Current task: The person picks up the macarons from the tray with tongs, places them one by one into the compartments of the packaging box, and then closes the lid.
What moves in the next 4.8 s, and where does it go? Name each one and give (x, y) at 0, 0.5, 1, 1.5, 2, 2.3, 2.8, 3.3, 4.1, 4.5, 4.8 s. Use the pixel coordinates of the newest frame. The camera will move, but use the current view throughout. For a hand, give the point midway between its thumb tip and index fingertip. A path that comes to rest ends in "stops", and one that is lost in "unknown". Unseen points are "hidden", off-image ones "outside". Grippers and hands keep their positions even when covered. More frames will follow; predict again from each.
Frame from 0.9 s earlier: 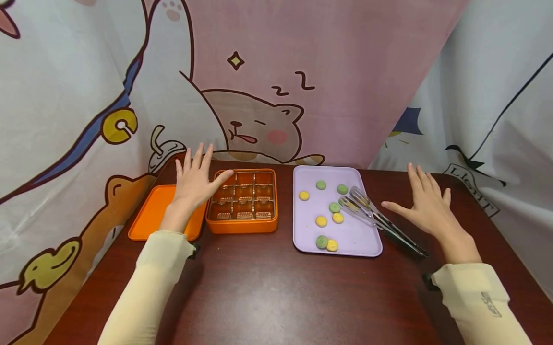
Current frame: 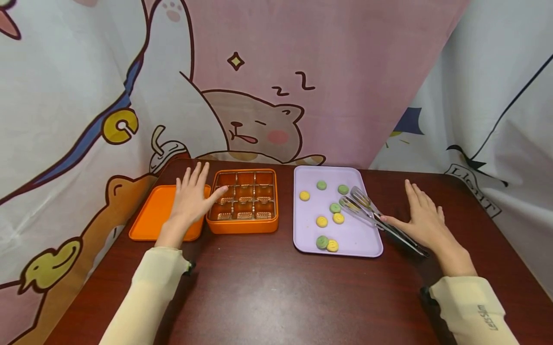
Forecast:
metal tongs with black grips: (381, 221) (381, 221) (381, 221) (381, 221) (379, 220) (379, 218) (379, 216) (376, 222) (367, 233) (364, 237) (363, 239)
right hand: (402, 199) (400, 208) (395, 216) (392, 221) (389, 223) (390, 224) (391, 222) (387, 227) (374, 237) (372, 240) (372, 243)

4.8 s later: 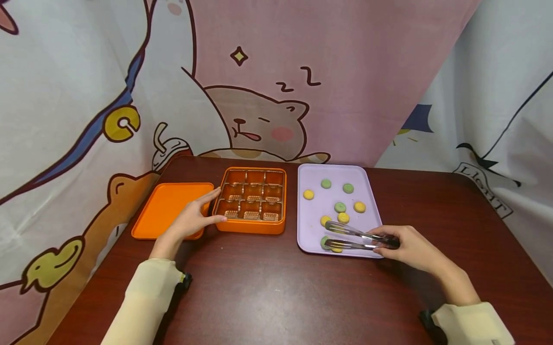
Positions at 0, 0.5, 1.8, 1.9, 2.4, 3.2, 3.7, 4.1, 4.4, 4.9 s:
metal tongs with black grips: (370, 241) (367, 243) (367, 239) (364, 238) (353, 232) (350, 229) (344, 223) (337, 219) (332, 218) (325, 216)
green macaron: (326, 243) (326, 243) (326, 243) (326, 243) (326, 243) (311, 223) (306, 215) (297, 211) (292, 209) (284, 208)
right hand: (379, 244) (378, 245) (377, 241) (374, 241) (362, 235) (360, 231) (353, 224) (344, 221) (339, 218) (331, 218)

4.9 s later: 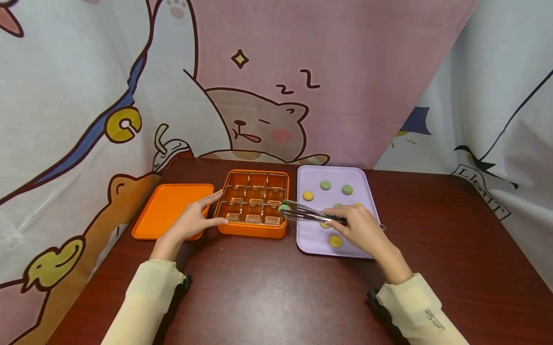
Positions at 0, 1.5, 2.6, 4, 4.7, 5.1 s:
metal tongs with black grips: (324, 217) (314, 217) (330, 220) (365, 239) (370, 243) (372, 245)
green macaron: (284, 208) (274, 222) stops
right hand: (330, 219) (319, 218) (339, 226) (380, 246) (387, 250) (387, 252)

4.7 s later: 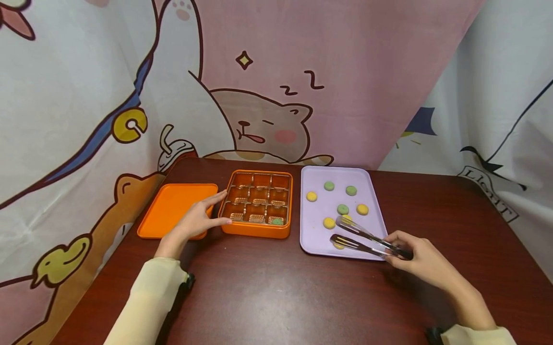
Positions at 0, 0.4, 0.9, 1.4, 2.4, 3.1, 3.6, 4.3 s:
metal tongs with black grips: (374, 244) (375, 246) (376, 247) (378, 248) (380, 246) (378, 238) (373, 228) (356, 220)
yellow macaron: (339, 243) (339, 243) (339, 243) (339, 242) (343, 236) (342, 222) (337, 212) (321, 204)
right hand: (391, 251) (391, 253) (391, 254) (394, 254) (395, 252) (392, 243) (387, 235) (370, 226)

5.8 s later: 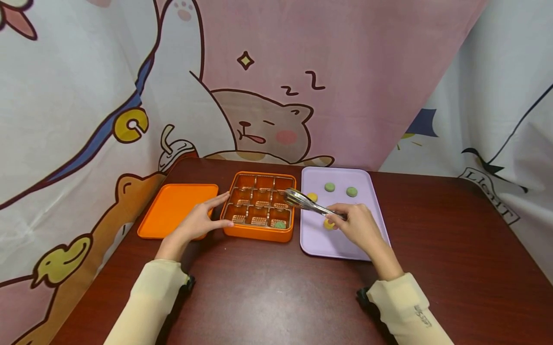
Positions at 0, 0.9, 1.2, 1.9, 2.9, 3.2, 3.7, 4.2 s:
metal tongs with black grips: (323, 211) (316, 208) (315, 207) (315, 207) (328, 207) (334, 209) (347, 212) (357, 219)
yellow macaron: (291, 197) (285, 195) (283, 195) (279, 206) stops
right hand: (332, 214) (324, 211) (323, 211) (323, 209) (338, 211) (345, 213) (358, 217) (368, 223)

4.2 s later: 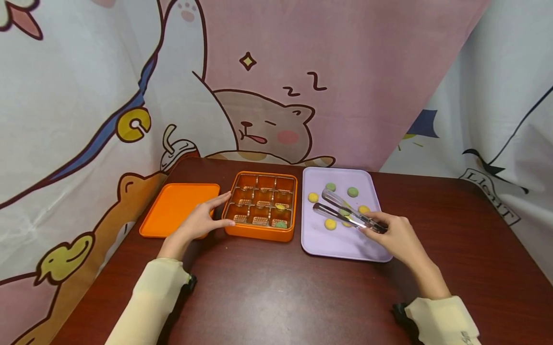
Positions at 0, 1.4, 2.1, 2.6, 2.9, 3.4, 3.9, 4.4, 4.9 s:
metal tongs with black grips: (358, 218) (369, 233) (369, 235) (370, 236) (369, 236) (368, 235) (365, 230) (362, 226) (358, 221)
yellow macaron: (330, 224) (330, 224) (330, 224) (332, 223) (332, 223) (332, 220) (330, 214) (327, 210) (324, 204)
right hand: (369, 223) (381, 237) (382, 241) (380, 242) (380, 242) (379, 239) (377, 236) (374, 232) (371, 226)

